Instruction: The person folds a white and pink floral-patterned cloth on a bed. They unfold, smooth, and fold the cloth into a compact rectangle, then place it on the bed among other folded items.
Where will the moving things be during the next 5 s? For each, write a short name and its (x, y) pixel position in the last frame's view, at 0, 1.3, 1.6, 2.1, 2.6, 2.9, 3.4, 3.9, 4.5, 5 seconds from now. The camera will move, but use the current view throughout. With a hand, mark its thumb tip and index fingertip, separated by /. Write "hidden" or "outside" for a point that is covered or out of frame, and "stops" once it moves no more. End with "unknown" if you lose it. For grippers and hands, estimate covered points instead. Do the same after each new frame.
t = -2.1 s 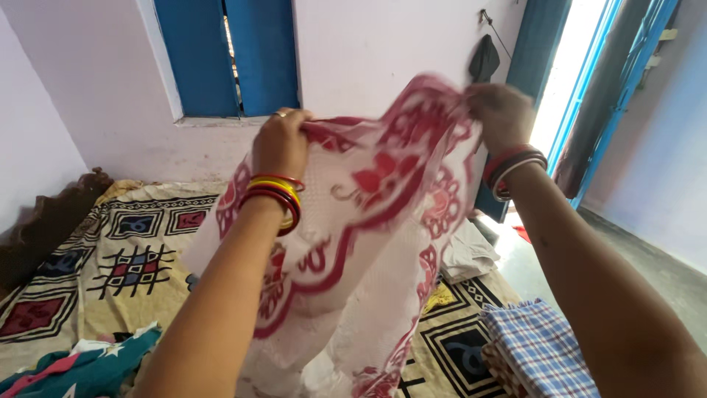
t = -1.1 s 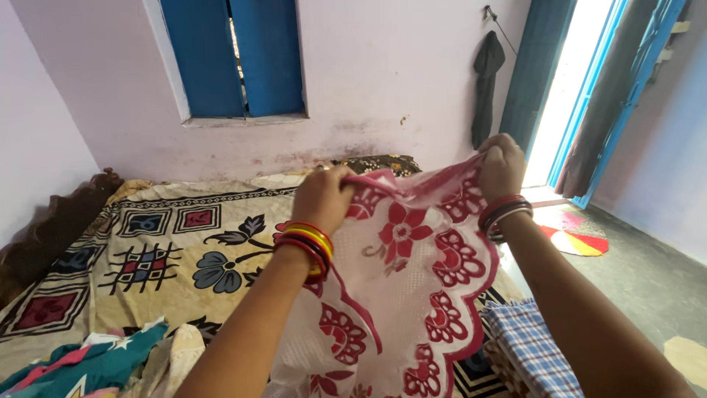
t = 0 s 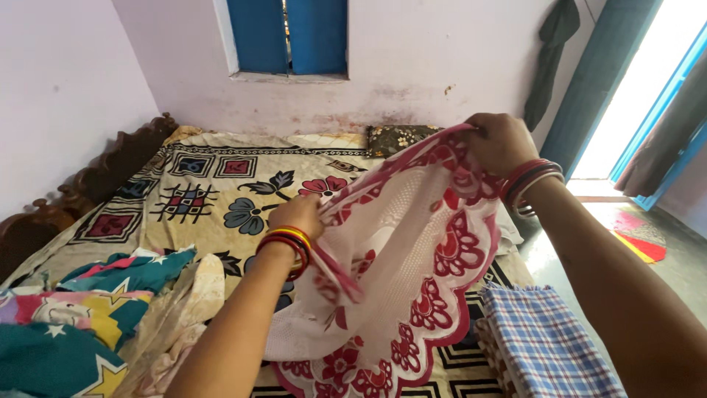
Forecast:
white and pink floral lace cloth: (389, 271) (414, 312) (431, 341) (456, 344) (458, 345) (452, 344) (457, 349) (453, 353) (431, 345) (448, 349)
left hand: (319, 221)/(317, 207) (316, 257)/(320, 269) (385, 266)/(370, 253) (441, 266)/(443, 248) (447, 271)/(444, 243) (439, 258)/(437, 243) (462, 266)/(447, 235) (456, 266)/(435, 238) (382, 327)/(378, 308) (461, 278)/(450, 267)
right hand: (466, 131)/(464, 125) (533, 197)/(523, 191) (506, 214)/(494, 204) (495, 218)/(485, 217) (484, 218)/(476, 225) (479, 220)/(471, 219) (469, 231)/(461, 219) (461, 237)/(455, 220) (500, 179)/(495, 187) (451, 181)/(449, 193)

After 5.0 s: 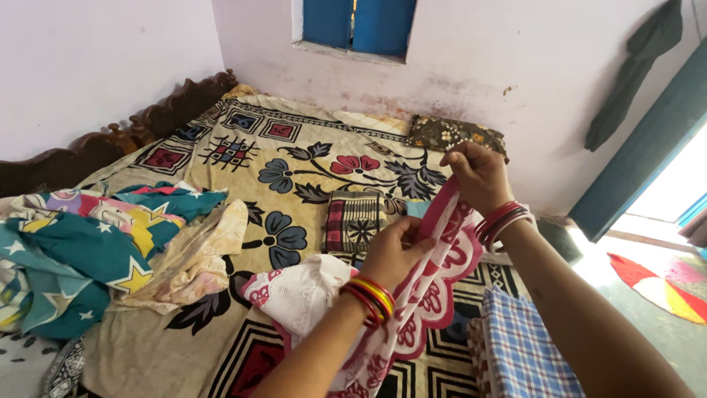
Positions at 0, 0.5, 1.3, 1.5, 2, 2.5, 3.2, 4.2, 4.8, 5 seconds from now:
white and pink floral lace cloth: (409, 301) (413, 301) (405, 304) (409, 305) (410, 309) (412, 307) (402, 305) (382, 280) (367, 255) (371, 206)
left hand: (435, 241)/(430, 231) (430, 233)/(431, 223) (424, 229)/(421, 213) (443, 242)/(424, 221) (439, 247)/(417, 235) (432, 260)/(421, 253) (416, 230)/(417, 228) (381, 263)/(377, 245) (372, 217)/(374, 199) (397, 233)/(398, 228)
right hand: (451, 153)/(447, 165) (459, 147)/(454, 160) (459, 145)/(456, 159) (456, 144)/(455, 159) (459, 149)/(458, 163) (467, 154)/(466, 168) (441, 223)/(441, 199) (397, 168)/(398, 170) (409, 108)/(413, 116) (411, 84)/(414, 93)

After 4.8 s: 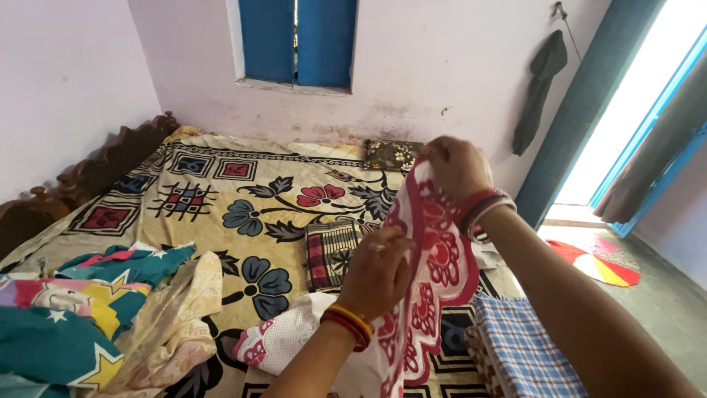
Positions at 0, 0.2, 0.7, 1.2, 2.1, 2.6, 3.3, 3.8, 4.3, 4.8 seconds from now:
white and pink floral lace cloth: (409, 298) (396, 245) (388, 264) (370, 256) (369, 248) (368, 251) (372, 264) (369, 265) (372, 271) (373, 281)
left hand: (409, 258)/(409, 241) (428, 269)/(422, 262) (392, 204)/(364, 185) (347, 186)/(358, 179) (392, 198)/(391, 188) (391, 165)/(397, 170) (398, 220)/(390, 219) (367, 220)/(361, 221) (342, 207)/(359, 203) (356, 209)/(377, 195)
right hand: (423, 146)/(423, 152) (421, 122)/(421, 131) (407, 110)/(410, 118) (416, 100)/(423, 104) (400, 112)/(408, 116) (392, 119)/(401, 123) (396, 121)/(403, 127) (412, 131)/(418, 136) (435, 154)/(438, 165) (426, 194)/(437, 191)

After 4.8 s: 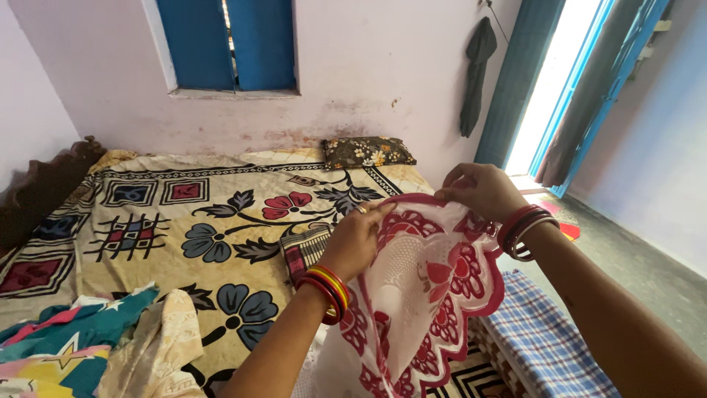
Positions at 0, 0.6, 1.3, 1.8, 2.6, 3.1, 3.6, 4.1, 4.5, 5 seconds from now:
white and pink floral lace cloth: (405, 298) (396, 311) (395, 282) (397, 287) (410, 291) (400, 293) (400, 295) (407, 319) (413, 326) (418, 332)
left hand: (374, 224)/(393, 205) (400, 216)/(419, 184) (383, 270)/(363, 246) (314, 256)/(316, 253) (290, 266)/(313, 258) (296, 263)/(298, 269) (298, 270)/(304, 268) (397, 305)/(395, 298) (402, 291)/(394, 273) (435, 300)/(432, 289)
right hand: (443, 196)/(451, 191) (402, 217)/(407, 208) (450, 116)/(440, 127) (491, 121)/(480, 128) (514, 142)/(512, 147) (507, 137)/(504, 149) (510, 138)/(502, 146) (466, 192)/(455, 198) (495, 208)/(476, 208) (507, 207)/(498, 225)

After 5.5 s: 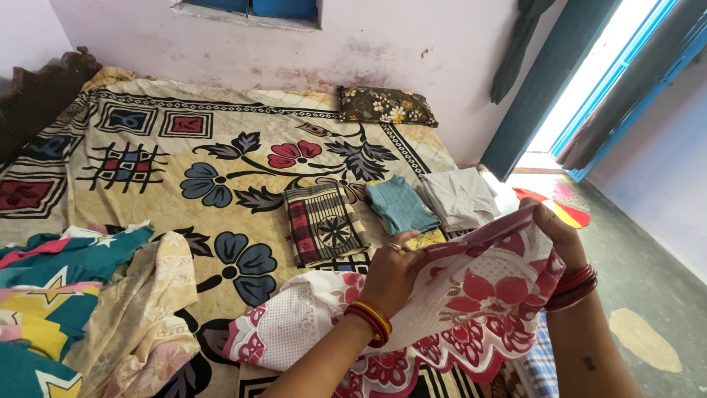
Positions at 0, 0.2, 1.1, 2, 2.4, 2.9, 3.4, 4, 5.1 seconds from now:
left hand: (423, 260)/(424, 252) (420, 263)/(424, 248) (421, 270)/(428, 260) (434, 263)/(421, 256) (401, 250)/(393, 245) (431, 257)/(427, 251) (423, 261)/(415, 250) (418, 254)/(414, 247) (412, 256)/(411, 251)
right hand: (544, 201)/(528, 217) (541, 201)/(519, 200) (544, 191)/(522, 194) (530, 180)/(514, 184) (532, 172)/(516, 178) (529, 172)/(513, 178) (535, 175)/(522, 179) (538, 171)/(518, 173) (530, 173)/(513, 166)

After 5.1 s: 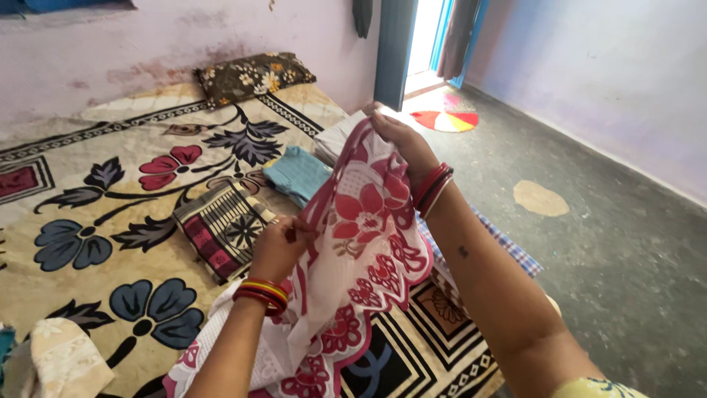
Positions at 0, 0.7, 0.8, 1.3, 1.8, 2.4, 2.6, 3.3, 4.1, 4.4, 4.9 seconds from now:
white and pink floral lace cloth: (329, 265) (324, 265) (327, 263) (318, 281) (311, 299) (301, 284) (295, 282) (298, 282) (296, 290) (298, 281) (293, 299)
left hand: (307, 236)/(305, 231) (289, 223)/(284, 222) (276, 213)/(272, 210) (287, 176)/(285, 176) (287, 189)/(284, 179) (230, 220)/(233, 207) (226, 215)/(224, 196) (225, 243)/(241, 241) (235, 254)/(221, 248) (201, 210)/(189, 202) (165, 252)/(157, 251)
right hand: (377, 110)/(362, 109) (377, 117)/(361, 117) (378, 116)/(363, 121) (328, 173)/(326, 150) (304, 174)/(303, 175) (325, 148)/(324, 152) (336, 142)/(335, 148) (349, 139)/(347, 144) (356, 135)/(356, 146) (351, 138)/(354, 150) (328, 167)/(354, 150)

